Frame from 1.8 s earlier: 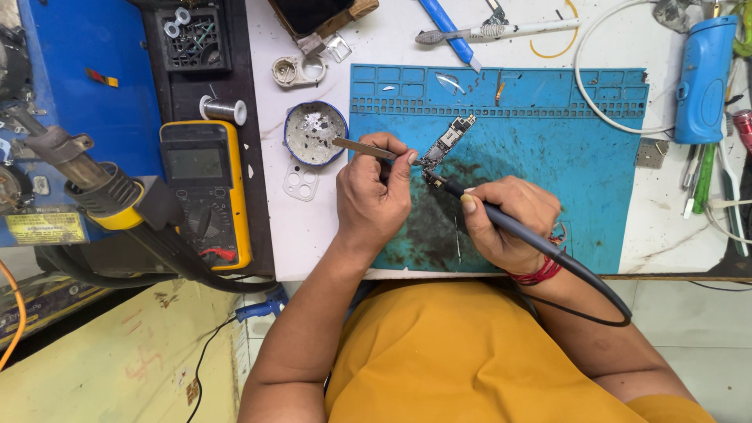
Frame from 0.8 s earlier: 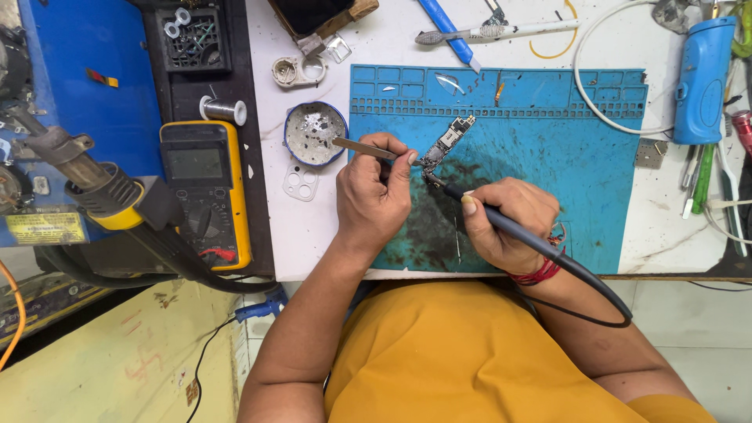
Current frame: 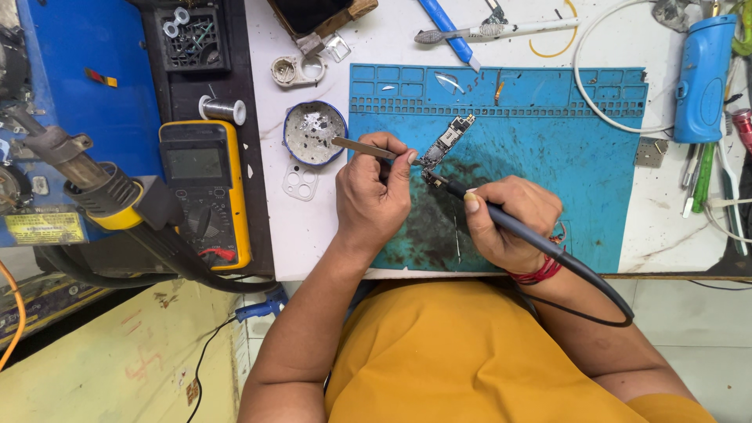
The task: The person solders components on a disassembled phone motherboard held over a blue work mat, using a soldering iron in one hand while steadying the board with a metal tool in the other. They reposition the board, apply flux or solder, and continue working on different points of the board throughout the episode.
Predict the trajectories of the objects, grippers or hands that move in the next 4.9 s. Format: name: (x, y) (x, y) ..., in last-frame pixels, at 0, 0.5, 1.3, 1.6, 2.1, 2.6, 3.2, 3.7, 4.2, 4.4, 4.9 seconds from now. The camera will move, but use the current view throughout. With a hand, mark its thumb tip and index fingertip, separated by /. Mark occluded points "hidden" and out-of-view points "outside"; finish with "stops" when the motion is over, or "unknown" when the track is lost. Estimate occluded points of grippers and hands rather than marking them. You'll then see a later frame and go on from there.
soldering iron: (501, 216) (500, 216) (496, 221) (504, 213) (468, 184) (461, 182) (447, 193) (485, 184) (509, 200) (509, 210) (501, 214)
metal tweezers: (375, 150) (375, 151) (375, 151) (374, 150) (372, 146) (379, 152) (343, 170) (371, 160) (390, 166) stops
narrow phone motherboard: (444, 143) (444, 144) (444, 144) (444, 143) (442, 145) (435, 144) (403, 182) (414, 179) (423, 177) stops
left hand: (412, 151)/(400, 149) (412, 152)/(401, 149) (412, 152)/(401, 149) (411, 151)/(398, 148) (406, 145)/(394, 144) (414, 156)/(402, 152) (382, 158)/(367, 155) (411, 156)/(400, 155) (425, 162)/(416, 161) stops
right hand: (469, 191)/(480, 200) (468, 193)/(479, 200) (463, 194)/(474, 199) (475, 191)/(483, 191) (454, 183)/(453, 162) (428, 194)/(447, 155) (449, 195)/(438, 169) (458, 182)/(479, 152) (486, 183)/(490, 173) (489, 191)/(488, 190) (477, 194)/(481, 194)

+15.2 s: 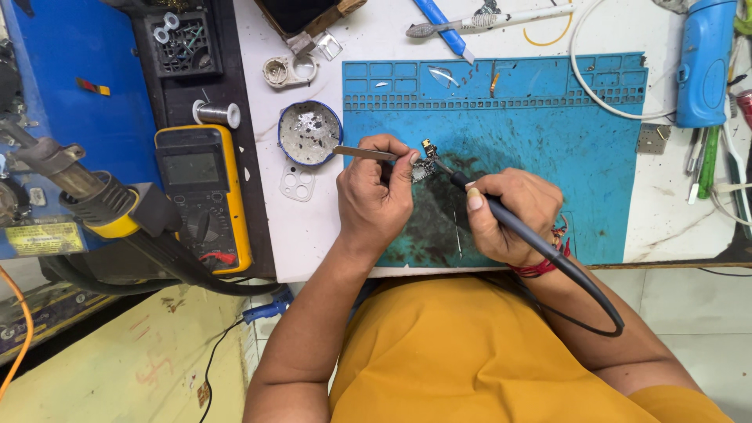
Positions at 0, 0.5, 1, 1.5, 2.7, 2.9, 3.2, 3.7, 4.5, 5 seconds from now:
soldering iron: (496, 209) (494, 209) (557, 154) (547, 172) (502, 192) stops
metal tweezers: (376, 155) (375, 149) (366, 141) (377, 129) (397, 97) stops
left hand: (415, 151)/(402, 149) (413, 147)/(401, 147) (403, 136)/(390, 134) (399, 122)/(386, 119) (423, 114)/(413, 108) stops
right hand: (473, 188)/(478, 190) (470, 186)/(474, 188) (595, 143)/(558, 143) (539, 170)/(533, 155) (474, 177)/(478, 177) stops

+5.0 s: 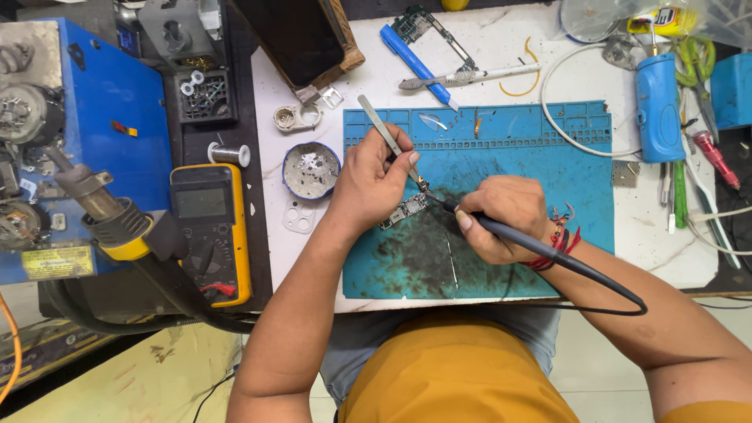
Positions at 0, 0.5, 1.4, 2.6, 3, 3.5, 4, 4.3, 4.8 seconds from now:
soldering iron: (486, 223) (489, 223) (509, 196) (484, 245) (493, 238) (501, 237) (490, 242) stops
metal tweezers: (389, 140) (389, 140) (368, 143) (371, 226) (356, 237) (368, 235) (374, 237) stops
left hand: (413, 154)/(406, 148) (412, 154)/(405, 148) (398, 153)/(387, 145) (395, 218)/(395, 209) (389, 225)/(387, 215) (399, 226)/(398, 212) stops
right hand: (465, 214)/(467, 212) (465, 213)/(468, 212) (480, 179)/(484, 175) (456, 226)/(459, 226) (468, 221)/(469, 213) (477, 223)/(479, 220) (462, 226)/(467, 223) stops

